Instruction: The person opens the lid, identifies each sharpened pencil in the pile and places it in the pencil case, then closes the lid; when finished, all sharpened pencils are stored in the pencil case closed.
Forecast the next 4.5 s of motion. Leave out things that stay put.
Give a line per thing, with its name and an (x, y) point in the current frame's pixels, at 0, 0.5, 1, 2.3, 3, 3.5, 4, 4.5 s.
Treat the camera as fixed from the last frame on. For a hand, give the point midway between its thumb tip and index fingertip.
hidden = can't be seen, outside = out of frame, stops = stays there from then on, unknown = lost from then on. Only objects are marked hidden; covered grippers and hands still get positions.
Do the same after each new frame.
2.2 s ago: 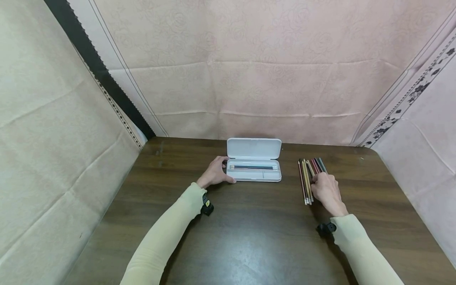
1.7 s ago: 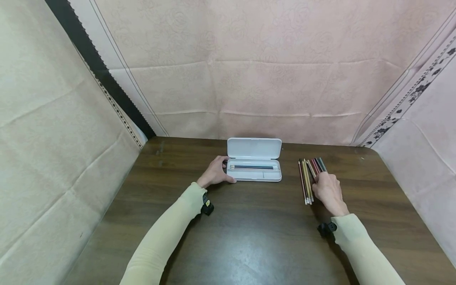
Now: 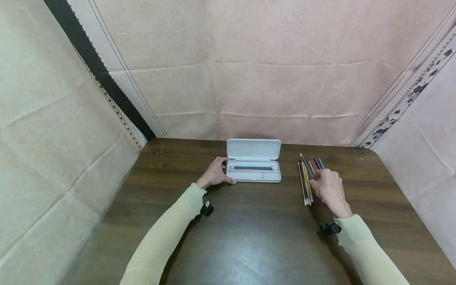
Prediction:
dark blue pencil: (311, 174) (299, 166) (280, 165) (252, 164) stops
right hand: (310, 180) (302, 173) (286, 168) (259, 164) (255, 164) (256, 165) (260, 162) (277, 161)

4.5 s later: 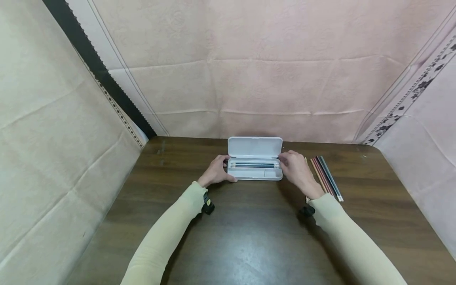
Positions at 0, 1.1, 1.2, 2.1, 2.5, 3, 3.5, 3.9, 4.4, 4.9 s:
yellow pencil: (308, 176) (308, 176) (308, 176) (313, 179) (313, 178) (309, 170) (289, 163) (272, 158) (258, 161) (254, 161)
right hand: (279, 160) (309, 181) (309, 181) (312, 186) (312, 185) (308, 179) (293, 171) (280, 165) (266, 163) (261, 162)

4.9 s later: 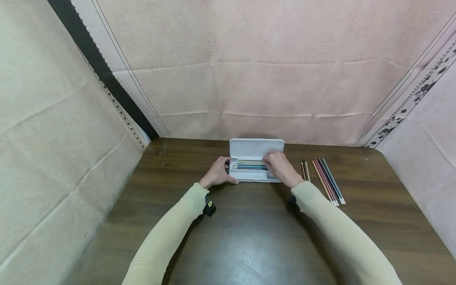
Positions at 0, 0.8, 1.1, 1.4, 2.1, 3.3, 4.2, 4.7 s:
tan pencil: (308, 173) (308, 173) (308, 173) (308, 173) (308, 173) (308, 173) (313, 181) (302, 174)
right hand: (263, 163) (262, 164) (263, 163) (267, 162) (297, 167) (311, 186) (310, 186) (302, 180)

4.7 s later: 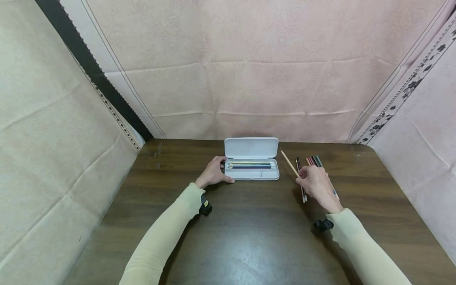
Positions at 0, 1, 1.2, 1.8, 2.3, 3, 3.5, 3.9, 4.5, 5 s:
tan pencil: (295, 171) (252, 165) stops
pink pencil: (302, 186) (302, 186) (302, 186) (302, 186) (302, 186) (302, 186) (302, 186) (301, 178) (301, 178) (298, 176)
right hand: (296, 178) (260, 168) (257, 167) (255, 167) (256, 167) (279, 165) (296, 184) (298, 187) (298, 187) (296, 183)

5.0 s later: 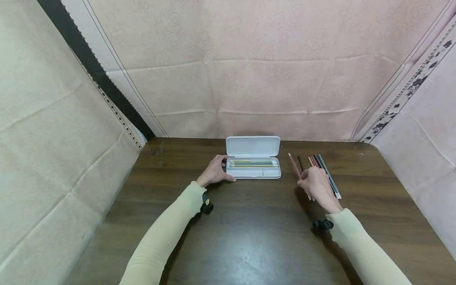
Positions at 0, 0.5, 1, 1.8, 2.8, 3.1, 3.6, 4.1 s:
pink pencil: (299, 175) (290, 172) (267, 162) (251, 162) stops
right hand: (298, 182) (289, 175) (272, 167) (257, 162) (257, 161) (261, 155) (273, 137) (275, 141)

